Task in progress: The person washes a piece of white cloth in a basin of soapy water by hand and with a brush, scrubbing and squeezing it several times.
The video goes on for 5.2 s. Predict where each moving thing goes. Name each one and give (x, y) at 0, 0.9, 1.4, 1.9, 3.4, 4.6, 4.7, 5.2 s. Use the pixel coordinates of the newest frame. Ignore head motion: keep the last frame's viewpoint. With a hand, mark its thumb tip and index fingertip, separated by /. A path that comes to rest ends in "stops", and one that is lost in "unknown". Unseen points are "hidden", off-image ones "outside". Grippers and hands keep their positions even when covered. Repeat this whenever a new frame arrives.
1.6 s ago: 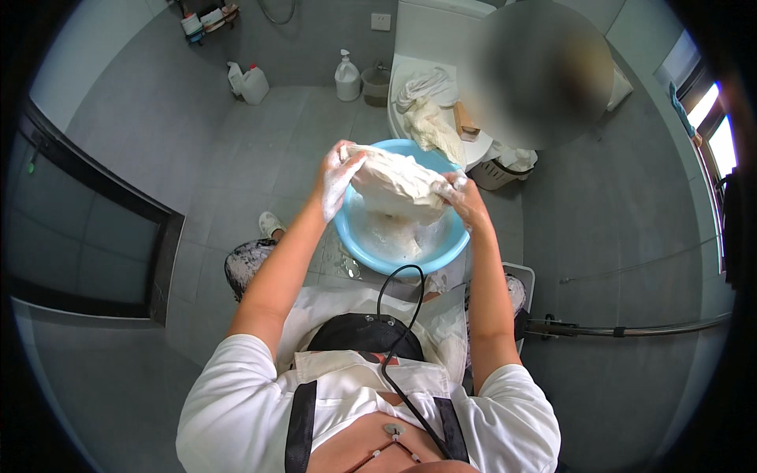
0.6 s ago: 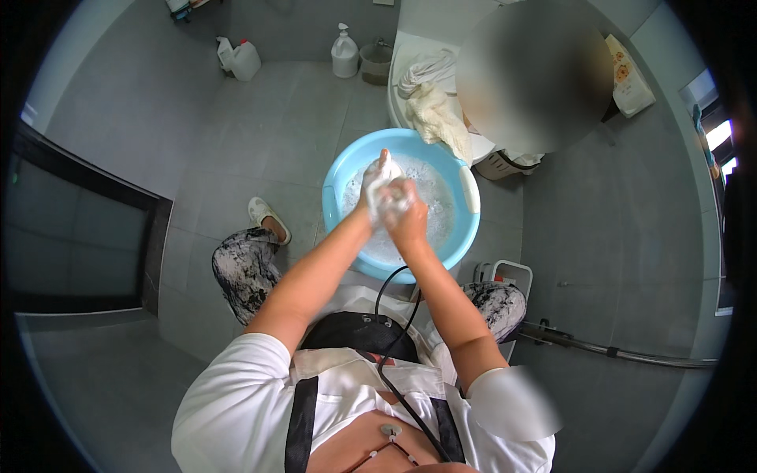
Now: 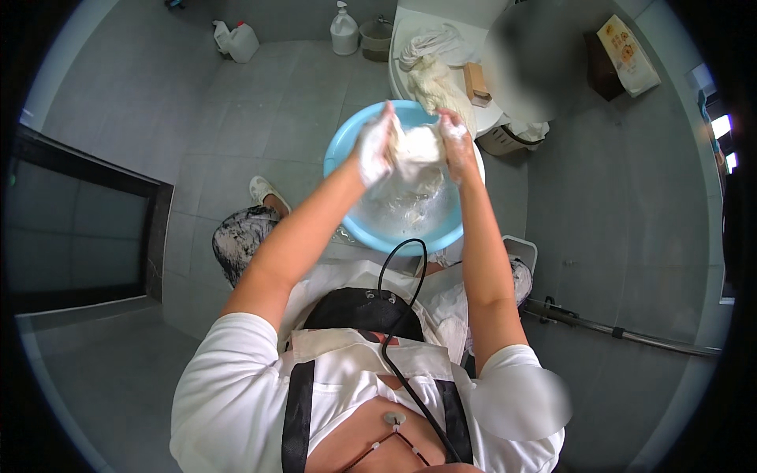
wet off-white cloth: (416, 154) (401, 157) (400, 169) (413, 181) (405, 173) (411, 177) (408, 176) (400, 163)
left hand: (389, 103)/(403, 119) (391, 160)/(389, 134) (379, 140)/(381, 140) (377, 169)/(382, 156) (386, 136)/(390, 141) (390, 152)/(402, 152) (388, 152)/(400, 150) (378, 136)/(398, 135)
right hand: (442, 117)/(438, 112) (425, 171)/(426, 148) (441, 150)/(439, 149) (434, 154)/(430, 146) (438, 146)/(429, 149) (404, 183)/(405, 174) (402, 185)/(403, 177) (431, 166)/(434, 157)

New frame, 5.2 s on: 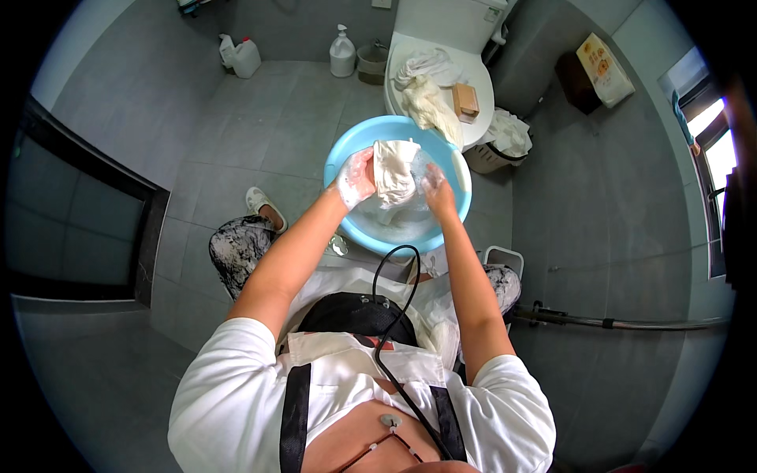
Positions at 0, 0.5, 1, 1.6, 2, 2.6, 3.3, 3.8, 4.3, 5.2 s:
wet off-white cloth: (394, 173) (392, 175) (401, 173) (400, 167) (403, 156) (403, 176) (392, 188) (402, 182) (401, 174) (406, 185)
left hand: (374, 147)/(392, 147) (366, 144)/(379, 140) (397, 163)/(396, 144) (382, 132)/(405, 138) (358, 119)/(376, 126) (370, 167)/(386, 149) (393, 152)/(403, 161) (396, 155)/(410, 164) (376, 128)/(394, 137) (375, 167)/(383, 153)
right hand: (421, 178)/(424, 170) (431, 171)/(425, 163) (437, 152)/(429, 139) (432, 173)/(416, 173) (451, 166)/(454, 139) (429, 185)/(435, 154) (391, 179)/(397, 174) (407, 162)/(414, 161) (421, 165)/(416, 157) (433, 183)/(439, 167)

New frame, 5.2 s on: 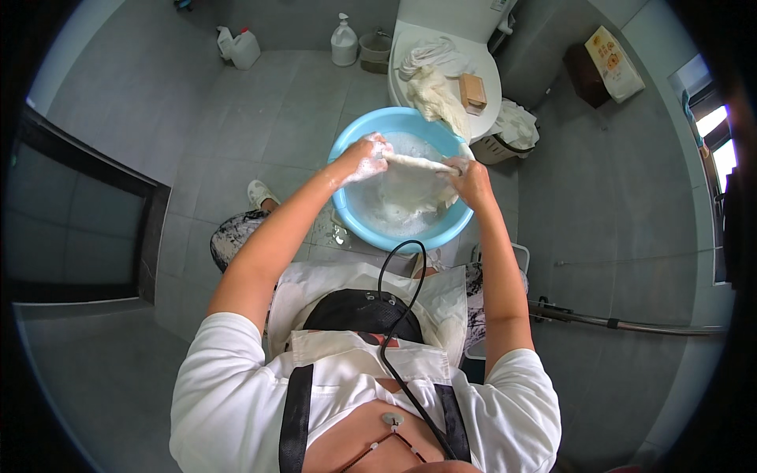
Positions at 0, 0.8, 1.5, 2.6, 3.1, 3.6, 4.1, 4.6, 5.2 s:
wet off-white cloth: (415, 180) (404, 177) (400, 192) (418, 182) (402, 175) (402, 172) (405, 188) (404, 189) hidden
left hand: (383, 161)/(392, 147) (384, 153)/(390, 146) (393, 159)/(407, 164) (394, 181)/(409, 159) (394, 153)/(396, 147) (386, 146)/(394, 144) (399, 161)/(407, 166) (387, 206)/(393, 184) (381, 210)/(381, 199)
right hand: (444, 178)/(449, 162) (418, 167)/(427, 157) (403, 169)/(409, 162) (433, 167)/(435, 146) (411, 183)/(433, 150) (411, 168)/(420, 159) (417, 157)/(426, 156) (417, 206)/(417, 181) (415, 200)/(416, 194)

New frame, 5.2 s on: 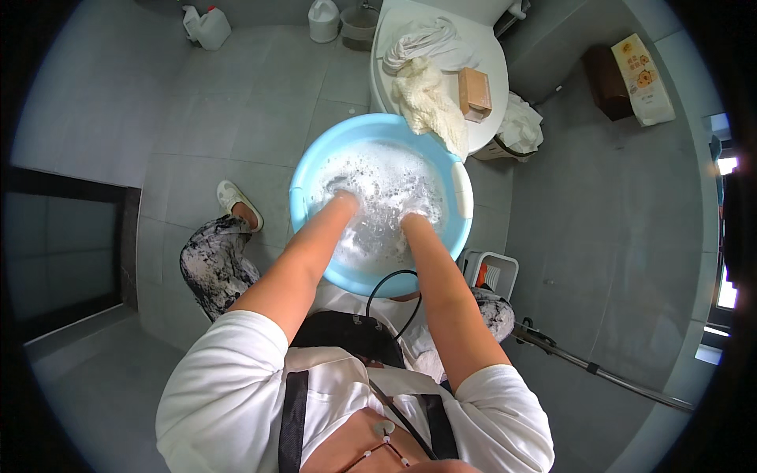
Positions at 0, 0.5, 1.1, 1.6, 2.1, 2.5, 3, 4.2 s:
wet off-white cloth: hidden hidden (405, 169) (415, 154) (406, 180) (395, 194) (389, 196) (383, 199)
left hand: (361, 213)/(361, 198) (369, 187)/(365, 179) (371, 200)/(359, 172) (388, 171)/(387, 141) (349, 145)/(349, 141) (360, 182)/(365, 158) (354, 207)/(358, 193) (386, 163)/(386, 162)
right hand: (398, 202)/(399, 195) (394, 211)/(390, 198) (432, 130)/(420, 129) (452, 95)/(440, 91) (480, 147)/(472, 139) (428, 188)/(428, 171) (400, 209)/(404, 194) (400, 178)/(407, 174)

